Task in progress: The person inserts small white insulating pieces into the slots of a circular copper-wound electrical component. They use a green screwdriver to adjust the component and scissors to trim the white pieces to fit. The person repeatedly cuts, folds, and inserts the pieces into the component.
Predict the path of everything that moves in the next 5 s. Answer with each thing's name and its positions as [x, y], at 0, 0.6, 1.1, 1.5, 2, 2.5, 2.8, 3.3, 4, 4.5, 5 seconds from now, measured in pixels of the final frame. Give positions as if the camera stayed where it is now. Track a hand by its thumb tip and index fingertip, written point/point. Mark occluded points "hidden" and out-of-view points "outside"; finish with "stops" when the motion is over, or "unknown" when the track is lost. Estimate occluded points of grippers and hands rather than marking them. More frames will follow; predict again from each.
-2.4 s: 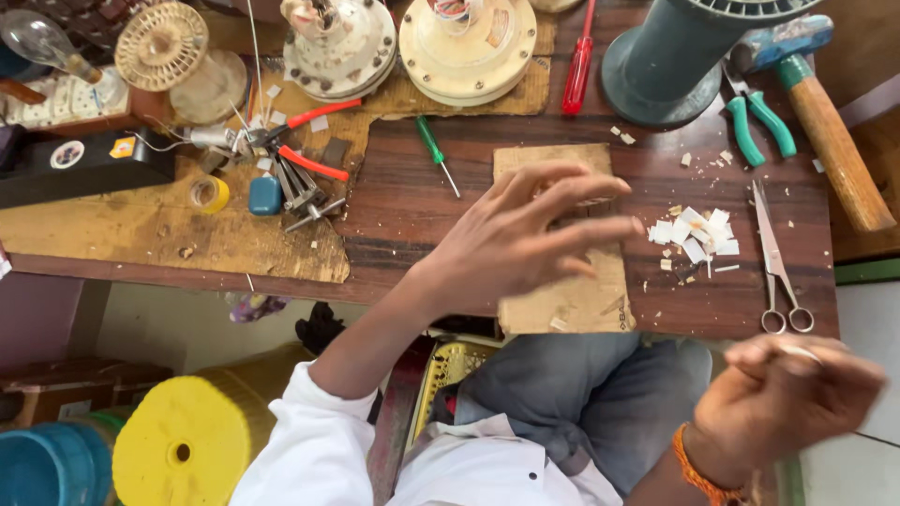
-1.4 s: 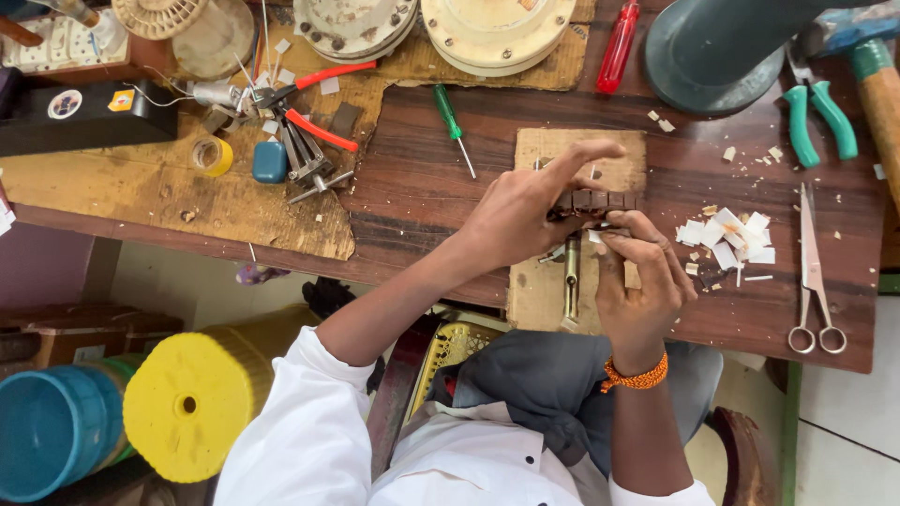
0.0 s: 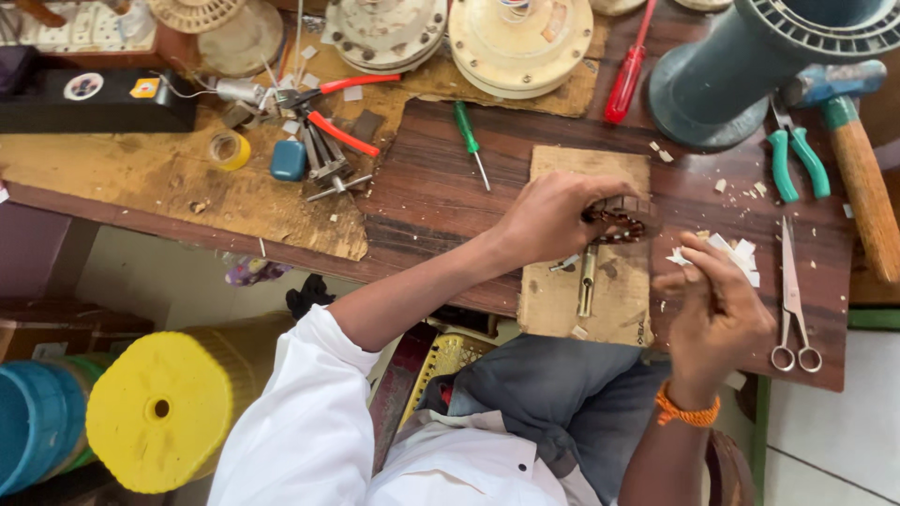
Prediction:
copper-wound stator with shaft: [602, 222] [602, 215] [614, 223] [619, 225] [612, 218] [626, 223] [646, 227] [643, 229] [646, 201] [651, 193] [655, 201]
small white insulating piece: [679, 256] [737, 273] [645, 233] [638, 231] [629, 229] [641, 240] [650, 248] [659, 252] hidden hidden hidden
left hand: [618, 230]/[641, 197] [609, 224]/[633, 187] [609, 235]/[645, 197] [629, 226]/[644, 196] [616, 230]/[637, 207] [628, 245]/[633, 228] [637, 256]/[631, 230] [646, 259]/[626, 236] [646, 227]/[631, 210] [648, 218]/[634, 206] [650, 222]/[642, 203]
right hand: [692, 256]/[687, 253] [731, 269]/[741, 260] [654, 235]/[667, 229] [649, 231]/[646, 223] [638, 234]/[647, 226] [654, 246]/[660, 240] [662, 257]/[667, 246] [673, 267]/[670, 248] [666, 217]/[661, 208] [676, 222]/[673, 203] [680, 224]/[679, 210]

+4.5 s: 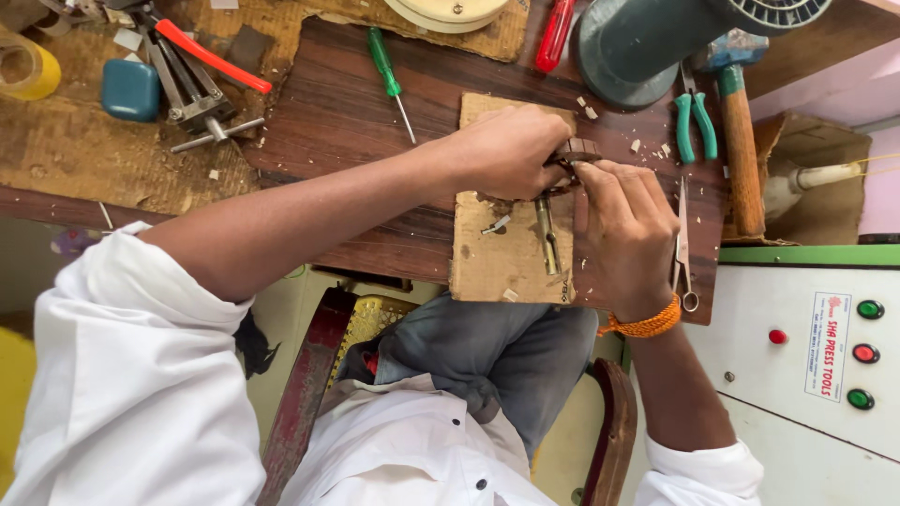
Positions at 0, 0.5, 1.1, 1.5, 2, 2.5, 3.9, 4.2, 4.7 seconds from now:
copper-wound stator with shaft: [570, 153] [573, 159] [579, 174] [560, 184] [547, 189] [541, 193] [549, 208] [551, 217] [553, 219]
left hand: [555, 176]/[542, 163] [557, 179]/[549, 160] [545, 178]/[546, 171] [544, 203]/[555, 174] [540, 210]/[562, 161] [539, 222]/[549, 165] [542, 232]/[559, 166] [546, 235]/[553, 194] [543, 244]/[552, 204]
right hand: [584, 182]/[585, 163] [586, 184]/[588, 170] [587, 189]/[591, 177] [570, 198]/[594, 190] [549, 202]/[578, 158] [542, 209]/[570, 176] [547, 225]/[577, 195] [550, 230]/[575, 209] [550, 237]/[570, 227]

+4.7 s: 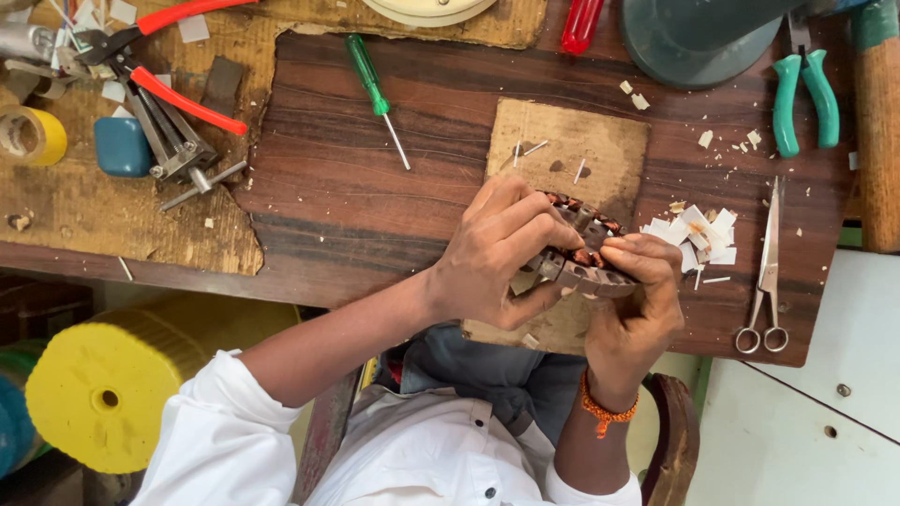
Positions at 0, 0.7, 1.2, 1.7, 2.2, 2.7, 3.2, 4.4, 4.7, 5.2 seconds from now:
copper-wound stator with shaft: [579, 253] [590, 250] [584, 254] [579, 244] [592, 257] [589, 253] [602, 253] [593, 254] [581, 247] [591, 218]
left hand: [565, 285]/[573, 243] [585, 292]/[580, 234] [562, 274]/[584, 244] [571, 270]/[596, 226] [577, 286]/[584, 247] [569, 284]/[592, 239] [582, 275]/[590, 238] [572, 274]/[601, 253] [553, 261]/[593, 233] [545, 225]/[589, 198]
right hand: [577, 274]/[606, 257] [602, 269]/[631, 231] [598, 268]/[622, 236] [584, 273]/[619, 235] [594, 275]/[622, 249] [602, 278]/[624, 244] [594, 278]/[624, 244] [608, 282]/[620, 243] [602, 278]/[613, 235] [708, 248]/[688, 204]

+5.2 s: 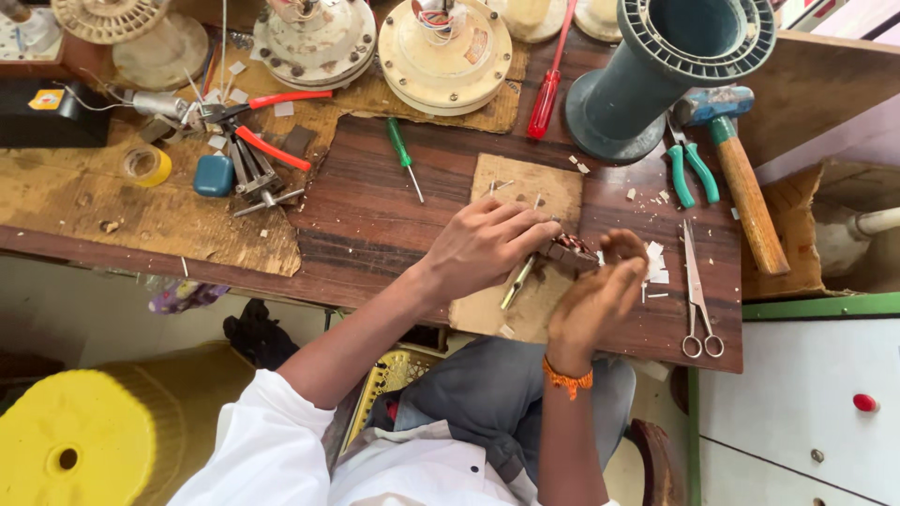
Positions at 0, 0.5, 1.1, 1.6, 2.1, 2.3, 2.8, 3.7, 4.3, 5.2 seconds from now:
copper-wound stator with shaft: [557, 247] [545, 231] [521, 224] [526, 231] [524, 238] [524, 238] [527, 235] [535, 252] stops
green screwdriver: [404, 157] [404, 157] [404, 157] [414, 167] [438, 149] [483, 306] [629, 325] [598, 322] [575, 300] [620, 301]
left hand: [523, 250]/[553, 222] [454, 131]/[430, 101] [450, 178]/[467, 148] [459, 142]/[444, 118] [459, 154]/[436, 95] [491, 306]/[496, 237] [520, 250]/[545, 206] [533, 266]/[554, 230] [539, 265]/[554, 232] [530, 268]/[542, 229]
right hand: [643, 264]/[626, 236] [645, 264]/[629, 237] [602, 238]/[600, 229] [601, 231]/[589, 225] [615, 276]/[601, 268] [523, 337]/[526, 294] [651, 328]/[700, 294] [591, 307]/[675, 303] [556, 289]/[597, 272] [607, 294]/[675, 295]

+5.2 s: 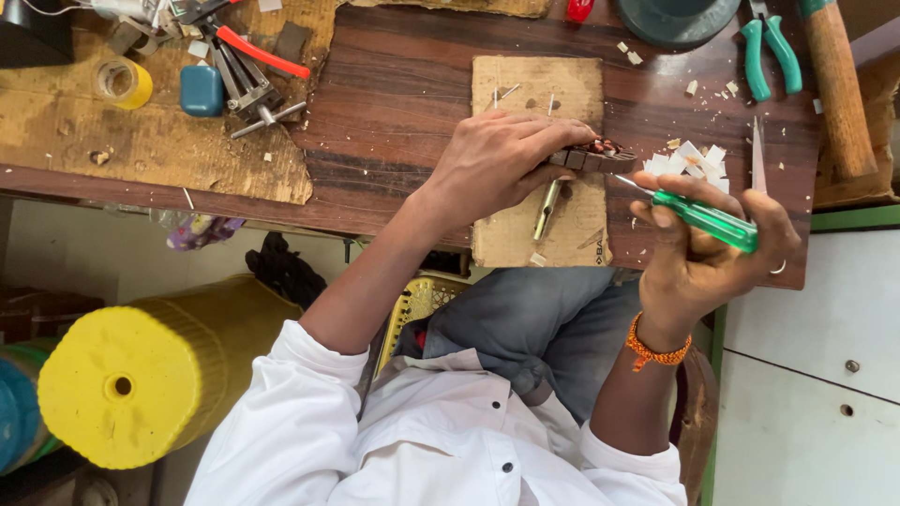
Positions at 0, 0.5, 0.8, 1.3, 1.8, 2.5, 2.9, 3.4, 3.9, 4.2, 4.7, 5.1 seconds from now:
copper-wound stator with shaft: [581, 156] [586, 159] [580, 154] [577, 154] [572, 161] [552, 141] stops
green screwdriver: [682, 208] [629, 237] [717, 235] [614, 92] stops
steel scissors: [759, 180] [759, 180] [759, 180] [759, 180] [759, 180] [759, 180] [759, 180] [759, 180] [759, 180] [759, 180] [759, 180] [752, 257]
small white insulating piece: hidden hidden hidden hidden hidden hidden [664, 243] [762, 315] [770, 418] [704, 386] [679, 341] [655, 300]
left hand: [569, 178]/[586, 129] [572, 185]/[590, 134] [570, 177]/[586, 128] [560, 177]/[571, 136] [551, 184]/[566, 142] [561, 151]/[553, 82] [512, 162]/[523, 160] [625, 288]/[673, 240] [703, 409]/[743, 385] [712, 400]/[722, 383] [656, 323]/[667, 313] [643, 288]/[651, 284]
right hand: [663, 202]/[750, 198] [616, 228]/[648, 246] [684, 207]/[723, 201] [639, 147]/[639, 106] [578, 183]/[585, 129] [714, 212]/[713, 185] [636, 287]/[682, 244] [765, 314]/[772, 316] [772, 420]/[778, 419] [701, 386]/[712, 396] [758, 288]/[772, 289] [724, 308]/[775, 276]

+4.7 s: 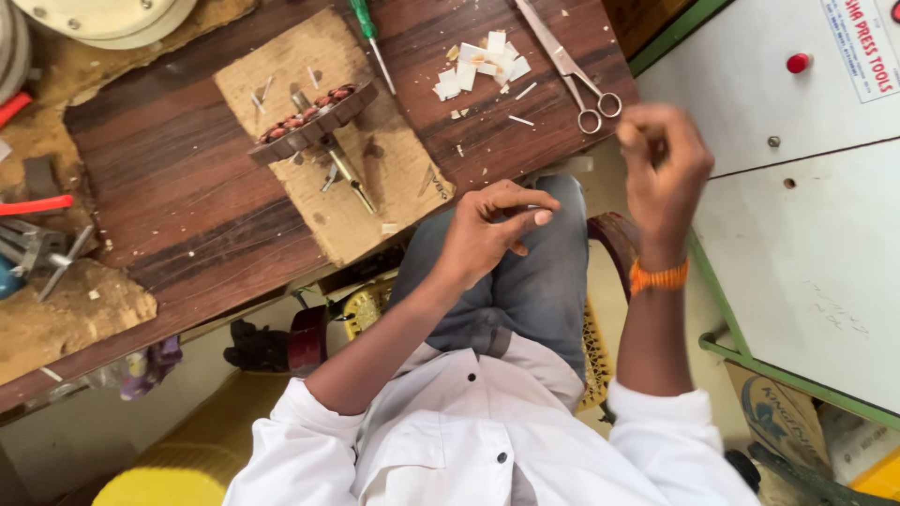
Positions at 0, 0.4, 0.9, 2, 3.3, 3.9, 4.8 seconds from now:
steel scissors: [567, 66] [593, 107] [529, 231] [527, 214] [531, 210] [536, 203] [616, 174]
small white insulating piece: [575, 221] [525, 201] [509, 179] [505, 163] [513, 159] [516, 159] hidden
left hand: [547, 217]/[553, 202] [507, 197]/[517, 187] [503, 164]/[509, 164] [501, 146]/[504, 152] [511, 140]/[512, 148] [512, 141]/[514, 143] [512, 240]/[541, 184]
right hand: [617, 131]/[630, 125] [607, 164]/[632, 109] [526, 306]/[505, 259] [525, 306]/[502, 253] [527, 300]/[506, 253] [525, 280]/[517, 268] [528, 233]/[533, 203]

